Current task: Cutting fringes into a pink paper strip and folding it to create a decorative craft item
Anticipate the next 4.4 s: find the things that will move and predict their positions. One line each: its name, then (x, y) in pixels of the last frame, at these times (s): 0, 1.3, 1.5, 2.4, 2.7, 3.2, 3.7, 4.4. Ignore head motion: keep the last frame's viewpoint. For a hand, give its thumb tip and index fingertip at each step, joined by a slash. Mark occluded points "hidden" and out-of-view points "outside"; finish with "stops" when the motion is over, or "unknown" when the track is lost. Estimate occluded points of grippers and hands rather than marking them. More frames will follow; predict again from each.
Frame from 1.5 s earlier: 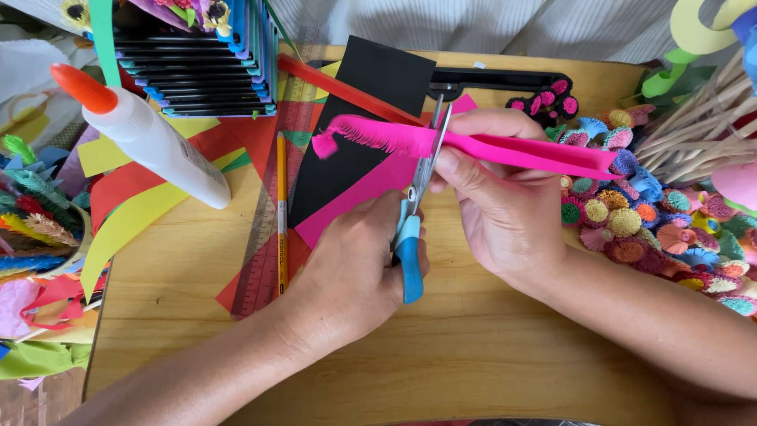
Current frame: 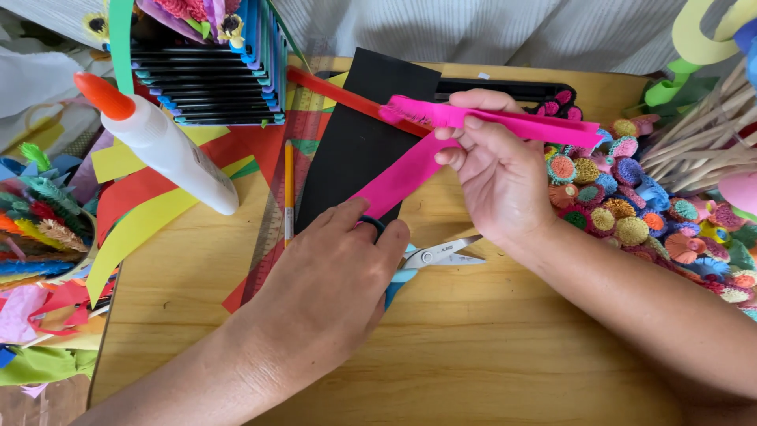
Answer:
fringed pink paper strip: (491, 122) (478, 129) (479, 129) (479, 154) (481, 155) (484, 163) (482, 178) (463, 183)
left hand: (366, 284)/(388, 248) (381, 173)/(375, 169) (382, 176)/(374, 177) (392, 174)/(385, 190) (391, 174)/(384, 188) (388, 170)/(382, 183) (388, 170)/(384, 185) (390, 172)/(388, 186)
right hand: (469, 121)/(458, 101) (466, 130)/(453, 118) (466, 129)/(455, 118) (412, 172)/(405, 144) (407, 176)/(402, 142) (414, 159)/(400, 141) (403, 182)/(395, 138) (390, 192)/(389, 150)

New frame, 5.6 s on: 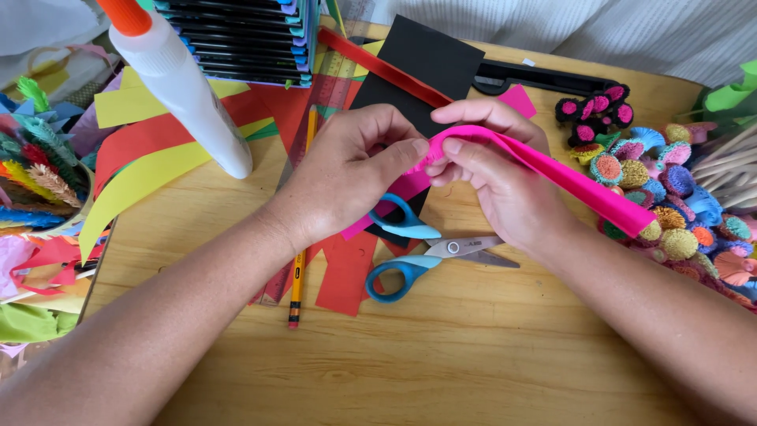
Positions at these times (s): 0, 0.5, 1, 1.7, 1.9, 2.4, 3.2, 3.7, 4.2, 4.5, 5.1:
fringed pink paper strip: (530, 156) (505, 163) (506, 165) (505, 157) (511, 165) (507, 164) (528, 154) (516, 158) (530, 158) stops
right hand: (446, 143)/(435, 117) (425, 174)/(431, 116) (429, 161)/(427, 119) (421, 173)/(428, 114) (436, 175)/(429, 113) (430, 168)/(428, 118) (441, 150)/(435, 110) (424, 169)/(425, 114) (434, 158)/(431, 116) (422, 174)/(427, 119) (426, 171)/(424, 120)

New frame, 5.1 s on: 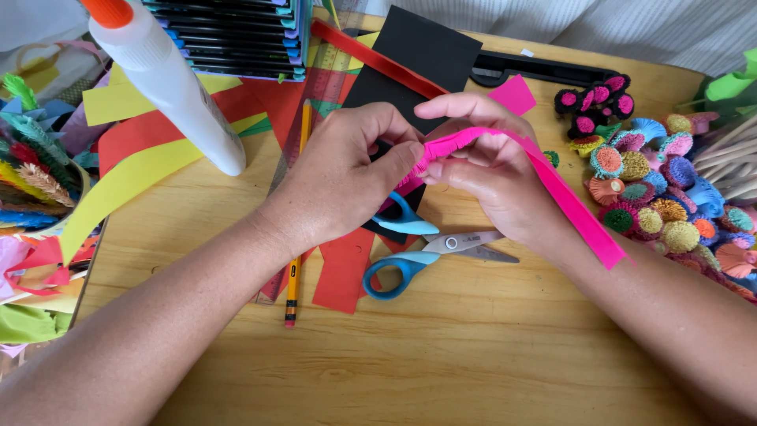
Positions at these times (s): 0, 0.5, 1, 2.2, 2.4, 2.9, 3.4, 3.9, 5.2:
fringed pink paper strip: (530, 149) (534, 144) (533, 148) (534, 160) (530, 164) (529, 176) (533, 173) (531, 178) (515, 189)
right hand: (422, 166)/(420, 114) (435, 148)/(428, 108) (424, 167)/(419, 111) (427, 176)/(419, 113) (422, 165)/(421, 112) (420, 169)/(419, 115) (438, 153)/(422, 110) (437, 167)/(419, 114) (425, 171)/(417, 117)

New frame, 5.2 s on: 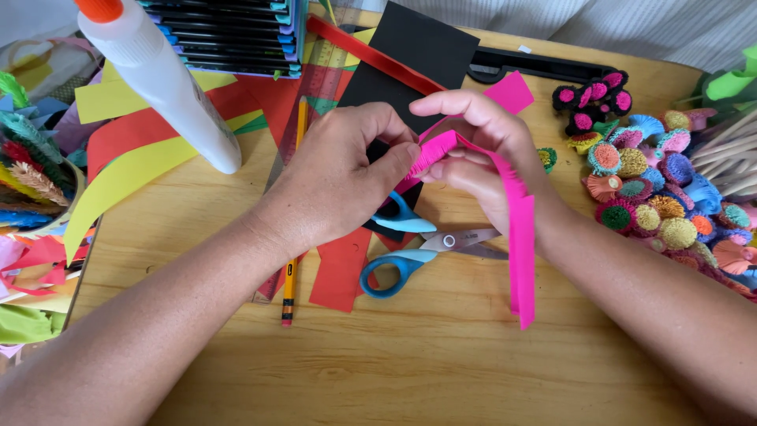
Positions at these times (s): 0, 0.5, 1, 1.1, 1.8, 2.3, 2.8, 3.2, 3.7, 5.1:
fringed pink paper strip: (515, 187) (517, 183) (505, 192) (515, 195) (530, 190) (500, 201) (502, 205) (524, 201) (538, 139) (543, 161)
left hand: (413, 147)/(411, 162) (411, 147)/(412, 159) (410, 150)/(408, 165) (410, 148)/(408, 163) (411, 147)/(410, 164) (414, 149)/(409, 163) (415, 149)/(410, 166) (411, 145)/(409, 161) (401, 125)/(389, 141) (423, 145)/(415, 152)
right hand: (423, 169)/(415, 114) (426, 153)/(420, 110) (415, 171)/(414, 114) (422, 171)/(416, 112) (438, 156)/(418, 111) (409, 180)/(416, 113) (410, 179)/(414, 115) (425, 166)/(417, 112) (484, 100)/(428, 117) (426, 171)/(426, 153)

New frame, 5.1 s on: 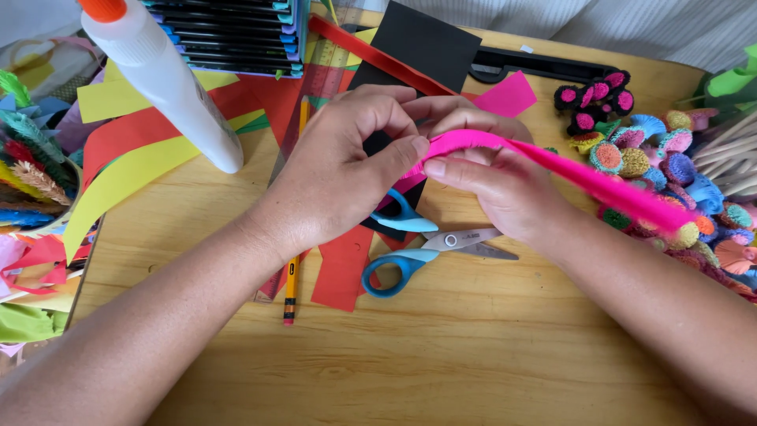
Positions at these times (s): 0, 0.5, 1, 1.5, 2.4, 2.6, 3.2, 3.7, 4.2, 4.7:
fringed pink paper strip: (544, 159) (528, 173) (534, 165) (527, 167) (510, 171) (535, 162) (547, 144) (536, 119) (543, 148) (533, 153)
right hand: (426, 169)/(426, 151) (428, 178)/(425, 148) (432, 150)/(423, 153) (425, 168)/(420, 151) (413, 180)/(418, 156) (422, 167)/(417, 155) (435, 145)/(423, 156) (421, 174)/(414, 154) (447, 164)/(421, 158) (424, 170)/(419, 161)

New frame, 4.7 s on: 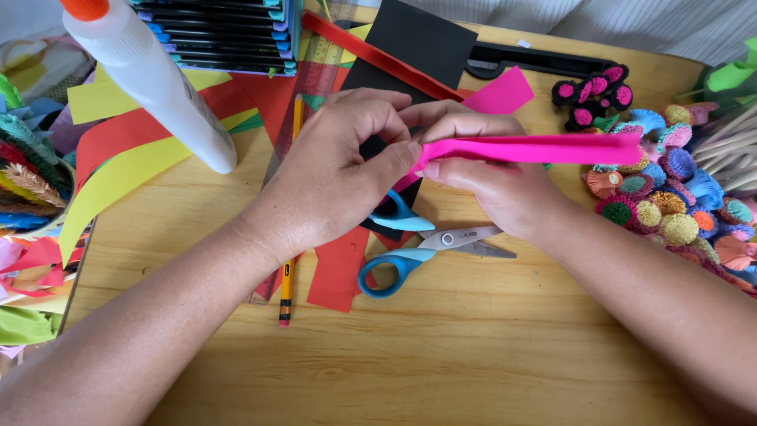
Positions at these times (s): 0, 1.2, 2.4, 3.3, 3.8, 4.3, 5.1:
fringed pink paper strip: (530, 149) (523, 119) (502, 74) (513, 140) (517, 144) (518, 126) (534, 69)
left hand: (417, 148)/(407, 156) (409, 148)/(406, 159) (418, 147)/(410, 156) (414, 147)/(413, 149) (418, 148)/(414, 150) (407, 130)/(407, 105) (345, 247)/(395, 230)
right hand: (420, 167)/(414, 158) (426, 171)/(416, 154) (440, 154)/(420, 150) (421, 168)/(421, 150) (414, 172)/(415, 157) (444, 137)/(449, 118) (514, 79)/(517, 55)

